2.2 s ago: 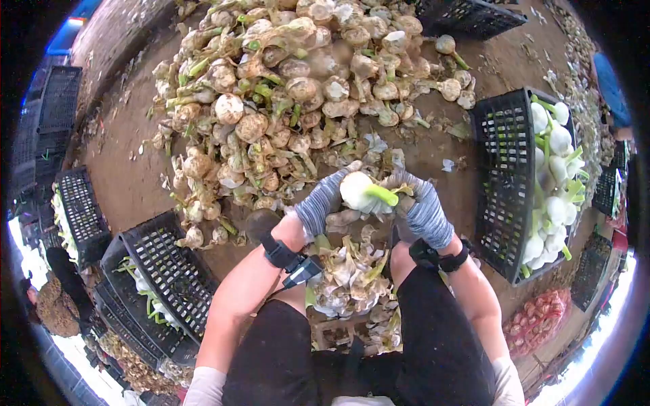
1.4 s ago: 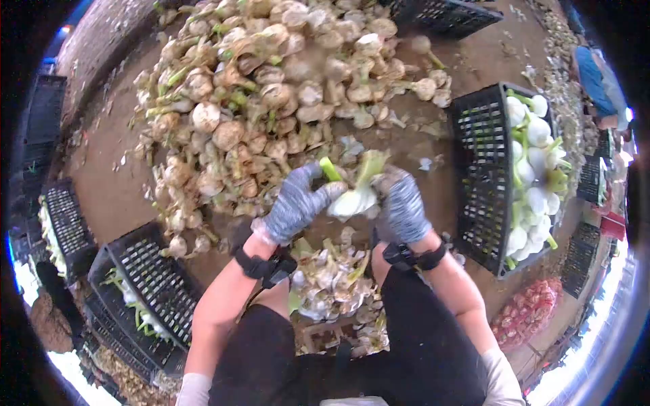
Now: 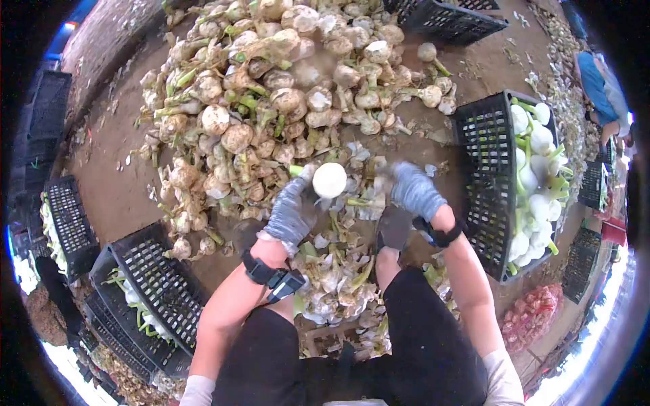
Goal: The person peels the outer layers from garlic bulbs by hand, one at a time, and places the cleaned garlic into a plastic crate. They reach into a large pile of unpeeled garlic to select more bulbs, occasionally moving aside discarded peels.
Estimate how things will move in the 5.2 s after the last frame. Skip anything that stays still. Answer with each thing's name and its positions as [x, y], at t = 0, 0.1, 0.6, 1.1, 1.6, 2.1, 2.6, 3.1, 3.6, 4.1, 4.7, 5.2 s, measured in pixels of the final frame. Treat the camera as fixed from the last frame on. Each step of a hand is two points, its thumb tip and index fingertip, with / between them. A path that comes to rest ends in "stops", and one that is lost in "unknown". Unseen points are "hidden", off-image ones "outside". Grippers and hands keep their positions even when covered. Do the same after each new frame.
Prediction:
garlic bulb with green stem: [329, 180] [324, 192] [328, 210] [333, 207] [322, 203] [311, 221] [316, 217] [301, 194] [305, 195] [317, 227] [306, 210] [313, 210]
garlic bulb with pale stem: [367, 98] [367, 98] [367, 98] [397, 109] [345, 175] [328, 186] [332, 188] [347, 189] [352, 202] [352, 222] [343, 214] [341, 195]
left hand: [308, 170]/[324, 168] [306, 170]/[330, 171] [336, 186]/[342, 171] [344, 191]/[328, 152] [357, 203]/[336, 155] [303, 160]/[350, 186] [344, 200]/[334, 167] [331, 187]/[323, 166] [337, 194]/[337, 181] [335, 219]/[341, 204] [337, 214]/[342, 200] [317, 187]/[329, 180]
right hand: [382, 184]/[383, 172] [388, 147]/[391, 134] [400, 92]/[402, 88] [422, 98]/[418, 92] [358, 163]/[357, 159] [359, 197]/[351, 185] [364, 192]/[357, 180] [370, 194]/[363, 184] [374, 193]/[368, 184] [374, 178]/[370, 173] [368, 199]/[360, 192] [359, 223]/[350, 212]

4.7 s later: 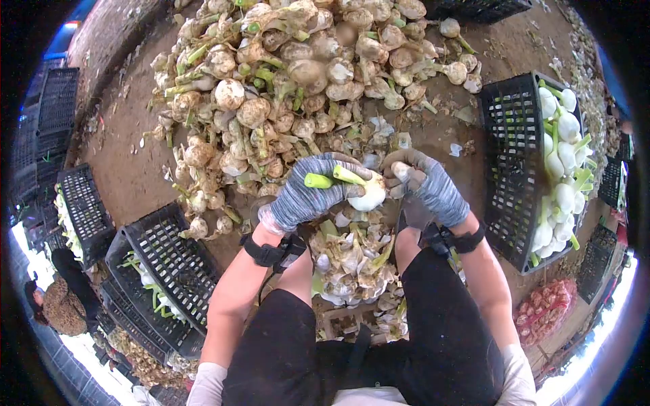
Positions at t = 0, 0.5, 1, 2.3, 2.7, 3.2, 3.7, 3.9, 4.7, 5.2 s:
garlic bulb with pale stem: [367, 192] [364, 172] [361, 152] hidden hidden hidden hidden hidden hidden hidden
large garlic bulb: [456, 72] [456, 72] [456, 72] [456, 72] [447, 85] [432, 106] [373, 143] [373, 144] [361, 161] [362, 194]
left hand: [360, 192]/[366, 177] [339, 162]/[352, 155] [336, 150]/[350, 149] [384, 209]/[387, 181] [375, 219]/[369, 194] [392, 181]/[369, 132] [387, 175]/[361, 116] [388, 179]/[363, 118] [372, 169]/[363, 142] [356, 182]/[360, 162]
right hand: [394, 176]/[385, 169] [382, 202]/[374, 190] [390, 170]/[392, 134] [596, 127]/[599, 122] [451, 69]/[446, 50] [455, 100]/[451, 98] [395, 134]/[387, 130] [399, 139]/[392, 134] [388, 167]/[382, 139] [397, 154]/[386, 151]

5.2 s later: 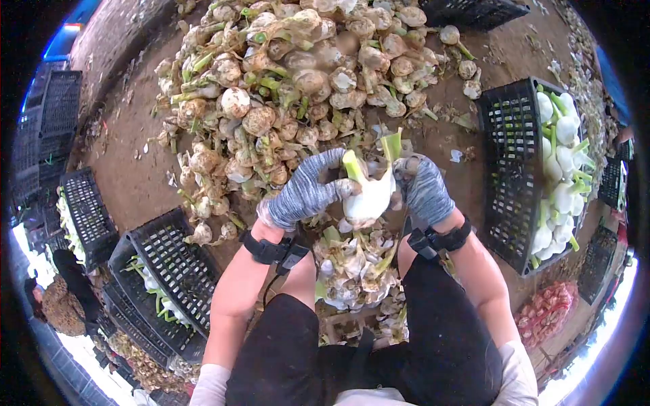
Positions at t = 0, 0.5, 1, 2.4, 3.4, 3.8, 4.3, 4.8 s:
large garlic bulb: [366, 201] [345, 165] [361, 151] [337, 184] [358, 182] [358, 187] [361, 205] [361, 212]
left hand: [361, 190]/[364, 170] [324, 152]/[340, 149] [337, 155]/[340, 156] [329, 158]/[342, 163] [383, 183]/[367, 138] [385, 189]/[371, 146] [380, 185]/[374, 150] [374, 183]/[380, 172]
right hand: [399, 162]/[388, 159] [399, 229]/[382, 220] [376, 173]/[379, 159] [374, 187]/[367, 174] [400, 152]/[390, 148] [396, 163]/[389, 152] [399, 157]/[390, 150] [396, 171]/[394, 162]

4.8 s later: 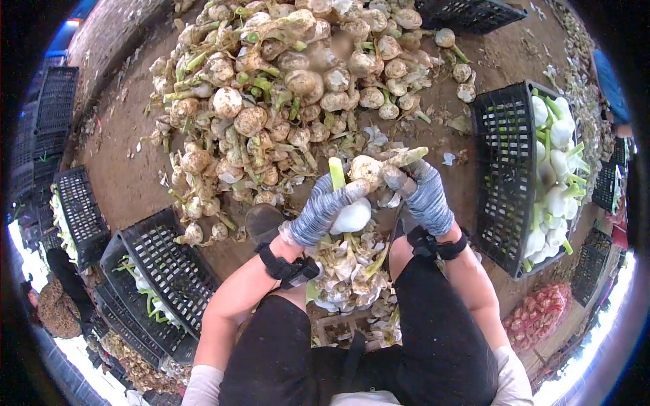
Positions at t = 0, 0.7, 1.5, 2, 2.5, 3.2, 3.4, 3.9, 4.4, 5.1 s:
large garlic bulb: [351, 214] [346, 190] [338, 219] [333, 215] [329, 211] [311, 196] [325, 208] [325, 194] [357, 207] [596, 216]
small garlic bulb: [367, 171] [361, 172] [356, 184] [371, 185] [366, 192] [352, 182] [350, 187] [341, 163] [381, 177] [274, 192]
left hand: [364, 185]/[370, 174] [374, 192]/[357, 156] [347, 190]/[362, 171] [352, 184]/[350, 168] [344, 197]/[344, 184] [338, 186]/[338, 175] [332, 185]/[333, 168] [321, 164]/[334, 159] [370, 175]/[368, 163] [253, 159]/[272, 156]
right hand: [387, 173]/[385, 164] [380, 187]/[379, 180] [371, 196]/[370, 181] [380, 186]/[371, 172] [391, 159]/[384, 152] [369, 176]/[369, 165] [374, 174]/[364, 170] [398, 180]/[402, 147] [380, 182]/[367, 173] [594, 224]/[601, 211]

